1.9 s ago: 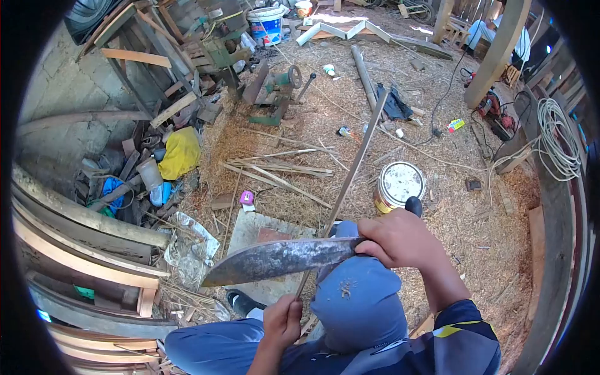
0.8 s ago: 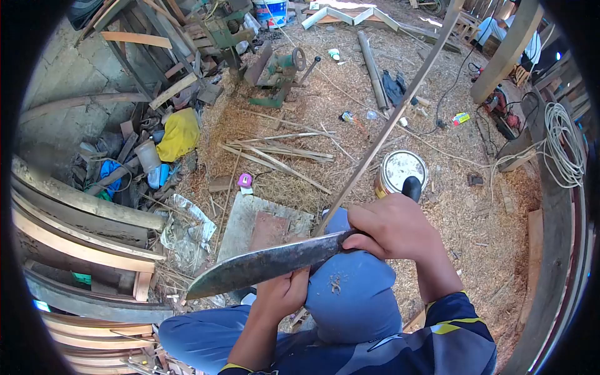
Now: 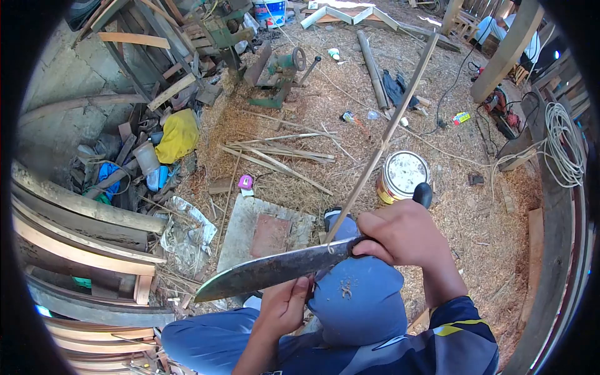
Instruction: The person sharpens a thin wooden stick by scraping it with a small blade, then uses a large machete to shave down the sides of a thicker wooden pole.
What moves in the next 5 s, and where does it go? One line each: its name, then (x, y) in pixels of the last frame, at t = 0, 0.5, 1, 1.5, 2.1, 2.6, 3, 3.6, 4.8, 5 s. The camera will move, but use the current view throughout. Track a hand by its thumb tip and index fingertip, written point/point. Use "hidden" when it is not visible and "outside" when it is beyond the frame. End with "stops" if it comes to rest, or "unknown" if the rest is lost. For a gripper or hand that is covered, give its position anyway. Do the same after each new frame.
large machete with black handle: (302, 262) (304, 252) (300, 255) (307, 254) (309, 246) (305, 256) (315, 244) (309, 247) stops
long thin wooden stick: (370, 167) (346, 199) (366, 144) (376, 161) (360, 169) (372, 151) (367, 184) (358, 153) (349, 142) (350, 142)
left hand: (304, 276)/(307, 286) (287, 299)/(292, 302) (307, 265)/(313, 268) (310, 272)/(314, 277) (307, 277)/(314, 279) (314, 269)/(320, 267) (305, 289)/(308, 287) (314, 263)/(317, 267) (311, 260)/(320, 262) (311, 259)/(320, 262)
right hand: (352, 250)/(375, 233) (357, 248)/(379, 234) (349, 250)/(373, 233) (361, 249)/(382, 231) (361, 248)/(382, 235) (354, 254)/(377, 235) (367, 246)/(385, 232) (358, 249)/(379, 235) stops

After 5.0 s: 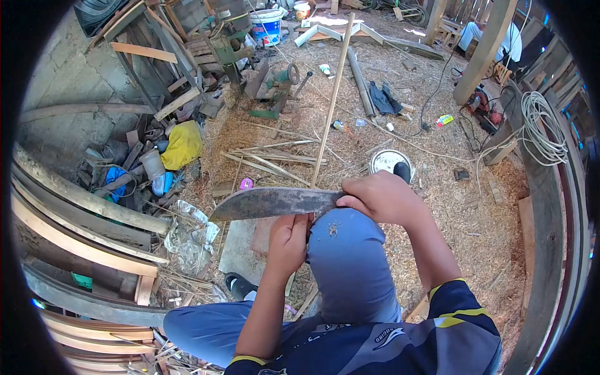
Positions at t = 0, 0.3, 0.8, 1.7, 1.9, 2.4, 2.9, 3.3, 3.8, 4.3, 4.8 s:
long thin wooden stick: (328, 124) (331, 142) (336, 123) (332, 129) (335, 132) (323, 143) (326, 135) (322, 128) (316, 148) (313, 145) (331, 133)
left hand: (303, 213)/(311, 221) (298, 232)/(305, 239) (305, 209)/(312, 215) (300, 216)/(306, 222) (302, 212)/(309, 221) (293, 229)/(300, 238) (291, 210)/(300, 218) (295, 213)/(303, 223) (290, 231)/(298, 238) (285, 234)/(295, 240) (292, 213)/(300, 226)

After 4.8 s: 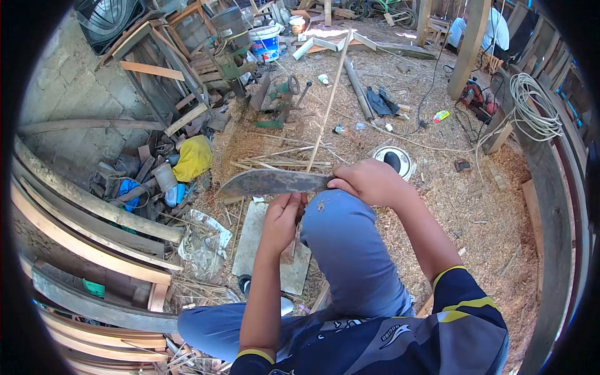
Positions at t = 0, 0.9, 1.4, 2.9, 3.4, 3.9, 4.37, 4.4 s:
large machete with black handle: (296, 182) (290, 189) (287, 190) (290, 190) (288, 191) (287, 192) (291, 187) (292, 187)
long thin wooden stick: (325, 122) (318, 126) (324, 129) (330, 130) (331, 132) (329, 132) (325, 144) (325, 144)
left hand: (297, 193)/(305, 206) (291, 204)/(300, 211) (293, 204)/(301, 211) (299, 199)/(305, 210) (295, 204)/(300, 212) (292, 204)/(296, 215) (289, 219)/(294, 230) (290, 218)/(294, 227)
right hand: (331, 185)/(346, 184) (324, 187)/(340, 183) (319, 189)/(334, 185) (322, 188)/(338, 184) (323, 190)/(338, 186) (321, 190)/(336, 185) (326, 187)/(342, 186) (326, 188)/(343, 186)

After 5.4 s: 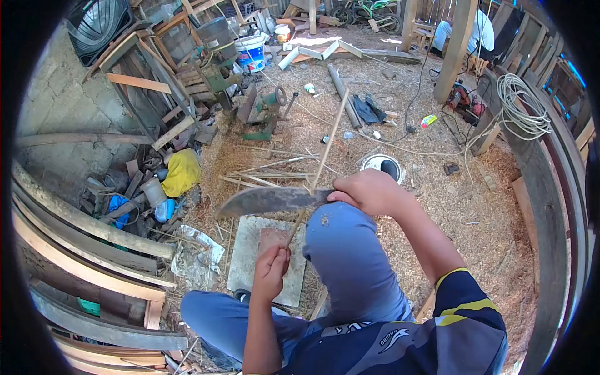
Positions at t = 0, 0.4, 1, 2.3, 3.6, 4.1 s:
large machete with black handle: (295, 198) (302, 194) (322, 180) (314, 182) (305, 189) hidden
long thin wooden stick: (319, 172) (327, 175) (332, 184) (312, 164) (321, 150) (326, 156)
left hand: (284, 251)/(290, 258) (290, 252)/(295, 257) (292, 264)/(299, 269) (305, 225)/(305, 218) (310, 203)/(310, 203) (303, 206)/(311, 214)
right hand: (330, 198)/(347, 196) (341, 194)/(357, 191) (358, 188)/(368, 190) (352, 190)/(357, 190) (341, 195)/(351, 194) unknown

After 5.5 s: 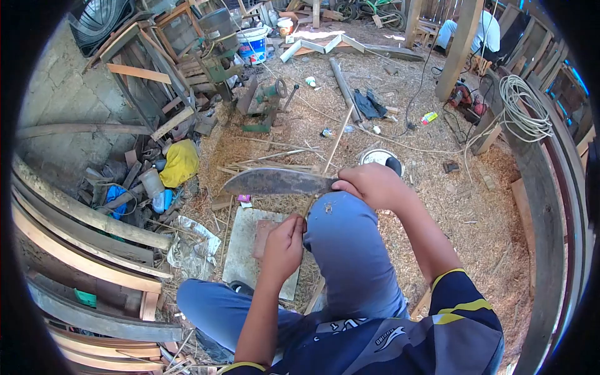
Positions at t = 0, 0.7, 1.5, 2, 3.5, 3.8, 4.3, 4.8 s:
large machete with black handle: (298, 183) (307, 179) (311, 181) (314, 179) (333, 172) (333, 174) (334, 143) (276, 163)
long thin wooden stick: (326, 169) (323, 178) (325, 183) (318, 203) (306, 234) (303, 229) (234, 231) (230, 237)
left hand: (300, 219)/(302, 224) (291, 235)/(292, 244) (295, 242)/(297, 251) (295, 255)/(296, 264) (287, 273)/(288, 281) (285, 269)/(287, 274) (220, 234)/(228, 226) (222, 231)/(230, 230)
right hand: (335, 188)/(348, 188) (344, 184)/(356, 183) (346, 184)/(360, 184) (349, 183)/(363, 184) (367, 180)/(379, 180) (367, 180)/(382, 177) (368, 146)/(388, 147) (305, 187)/(316, 168)

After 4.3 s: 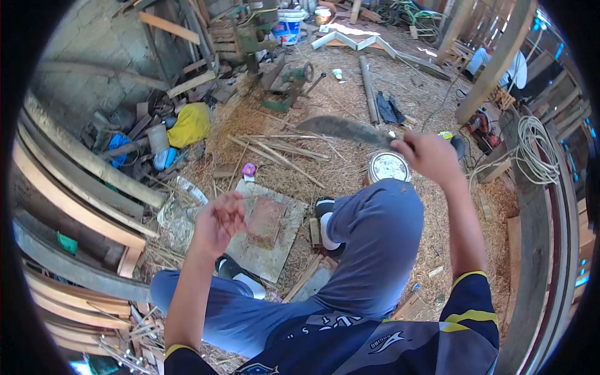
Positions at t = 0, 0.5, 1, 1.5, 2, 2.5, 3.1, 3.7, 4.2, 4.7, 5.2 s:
large machete with black handle: (361, 133) (298, 140) (271, 188) (257, 213) (245, 223) (242, 230) (250, 226) (245, 227) (271, 227) (275, 226) (277, 227)
long thin wooden stick: (241, 198) (230, 205) (226, 215) (213, 220) (214, 223) (216, 227) (216, 229) (218, 225) stops
left hand: (226, 198)/(236, 192) (224, 198)/(232, 198) (230, 209)/(228, 211) (215, 216)/(214, 217) (216, 223)/(215, 222) (216, 229)/(215, 230) (215, 229)/(214, 230) (215, 227)/(213, 229) (216, 227)/(215, 229) (214, 224)/(213, 228) (211, 223)/(211, 227)
right hand: (394, 144)/(411, 150) (323, 169)/(336, 154) (277, 199)/(287, 201) (260, 226)/(267, 226) (247, 232)/(259, 236) (246, 241)/(259, 243) (259, 236)/(271, 243) (259, 239)/(272, 243) (277, 236)/(289, 243) (280, 234)/(293, 241) (283, 233)/(295, 238)

